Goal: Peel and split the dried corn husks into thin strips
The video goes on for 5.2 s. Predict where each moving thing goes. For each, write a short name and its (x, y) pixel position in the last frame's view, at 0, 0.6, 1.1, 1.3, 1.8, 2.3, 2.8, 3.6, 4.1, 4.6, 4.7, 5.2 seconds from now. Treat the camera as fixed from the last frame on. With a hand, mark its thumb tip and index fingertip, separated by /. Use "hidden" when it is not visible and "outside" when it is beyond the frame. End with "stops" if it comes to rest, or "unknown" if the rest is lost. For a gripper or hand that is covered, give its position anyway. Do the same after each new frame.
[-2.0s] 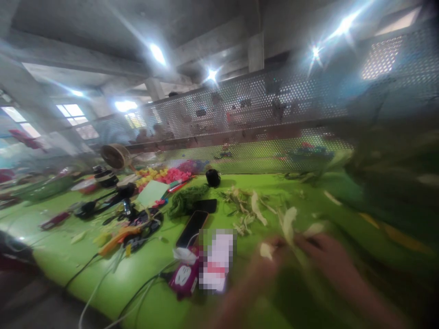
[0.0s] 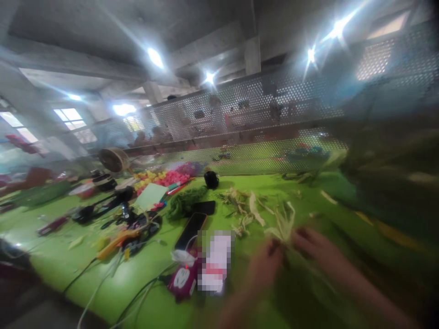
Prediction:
bundle of pale corn husk strips: (285, 233) (285, 235) (287, 235) (290, 238) (289, 235) (283, 237) (281, 237) stops
left hand: (283, 249)/(286, 255) (280, 244)/(281, 252) (288, 248)/(289, 257) (290, 254)/(292, 261) (285, 258)/(293, 259) (286, 248)/(286, 246) (278, 242)/(279, 242) (277, 241)/(278, 238) (278, 241)/(278, 237) (273, 237)/(273, 235) stops
right hand: (290, 235)/(291, 242) (291, 242)/(295, 252) (291, 238)/(293, 247) (294, 238)/(297, 247) (287, 242)/(290, 249) (292, 237)/(289, 239) (291, 244)/(287, 244) (284, 245)/(281, 246) (284, 245)/(285, 248) unknown

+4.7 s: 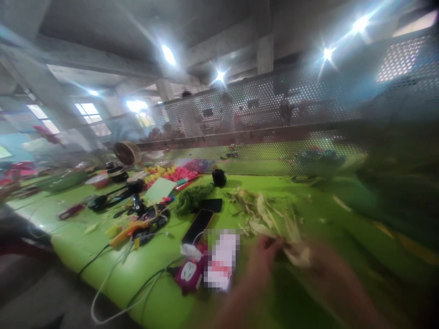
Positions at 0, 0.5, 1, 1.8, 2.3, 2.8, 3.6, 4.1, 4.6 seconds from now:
left hand: (285, 240)/(285, 238) (282, 237)/(283, 239) (283, 241)/(288, 243) (295, 250)/(300, 258) (299, 265)/(303, 266) unknown
right hand: (297, 263)/(287, 254) (294, 262)/(286, 256) (304, 247)/(295, 240) (298, 246)/(300, 253) (300, 242)/(302, 246) (300, 241)/(298, 241) (292, 251)/(288, 253) (296, 247)/(298, 258) (296, 263)/(291, 263)

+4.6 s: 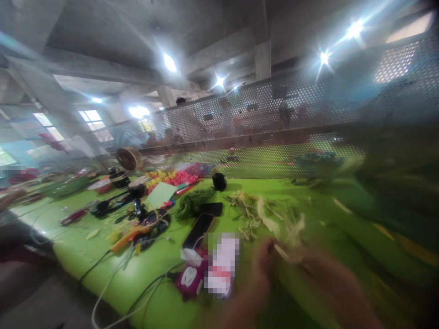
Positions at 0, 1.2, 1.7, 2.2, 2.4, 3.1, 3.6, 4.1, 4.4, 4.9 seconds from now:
bundle of pale corn husk strips: (288, 242) (284, 238) (292, 240) (290, 239) (288, 239) (290, 241) (291, 240) (292, 237) (291, 239) (297, 240)
left hand: (282, 245)/(280, 249) (280, 241)/(279, 250) (290, 252)/(292, 255) (291, 251)/(288, 258) (285, 248)/(283, 255) (284, 253)/(282, 259) (290, 263)/(294, 269) (293, 255)/(292, 267) (289, 249)/(292, 260) (298, 258)/(301, 269)
right hand: (296, 266)/(290, 267) (300, 264)/(282, 253) (298, 252)/(295, 258) (296, 251)/(295, 252) (294, 253)/(295, 254) (298, 258)/(290, 256) (296, 261)/(287, 255) (298, 256)/(293, 259) (297, 254)/(290, 255) (302, 245)/(298, 252)

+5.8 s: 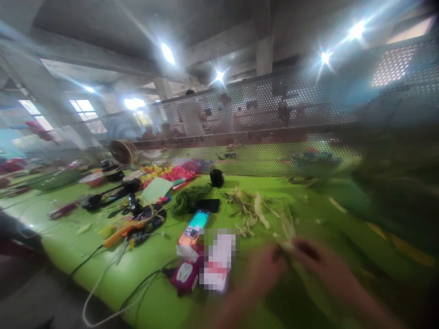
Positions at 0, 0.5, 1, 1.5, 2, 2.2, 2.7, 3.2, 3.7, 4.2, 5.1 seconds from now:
left hand: (285, 258)/(288, 261) (282, 258)/(286, 263) (279, 259)/(286, 261) (278, 261)/(283, 262) (284, 266)/(285, 267) (286, 266)/(287, 268) (290, 269)/(289, 274) (286, 269)/(288, 269) (288, 269)/(291, 265) (282, 263)/(293, 258) (277, 245)/(283, 242)
right hand: (290, 249)/(287, 252) (289, 252)/(289, 258) (288, 256)/(284, 259) (286, 255)/(282, 258) (289, 258)/(287, 265) (290, 260)/(286, 264) (291, 264)/(292, 271) (291, 264)/(292, 273) (292, 260)/(294, 268) (295, 257)/(294, 265) (293, 255)/(286, 250)

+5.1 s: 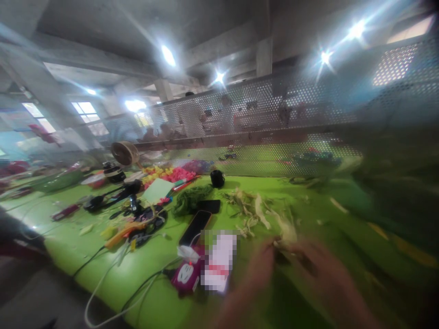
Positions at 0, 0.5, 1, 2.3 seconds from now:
left hand: (278, 246)/(284, 243) (288, 256)/(292, 244) (284, 245)/(295, 246) (286, 246)/(290, 243)
right hand: (294, 256)/(287, 251) (293, 256)/(290, 253) (301, 259)/(292, 251) (293, 266)/(282, 256)

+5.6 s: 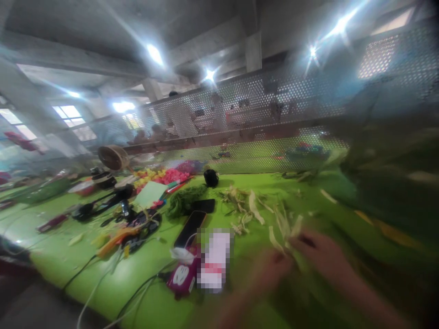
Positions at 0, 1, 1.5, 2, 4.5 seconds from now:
left hand: (295, 260)/(294, 269) (294, 254)/(299, 262) (275, 239)/(280, 247) (284, 245)/(290, 254) (286, 246)/(288, 253)
right hand: (292, 237)/(298, 249) (295, 234)/(293, 221) (287, 243)/(292, 252) (290, 239)/(287, 241) (291, 237)/(289, 242)

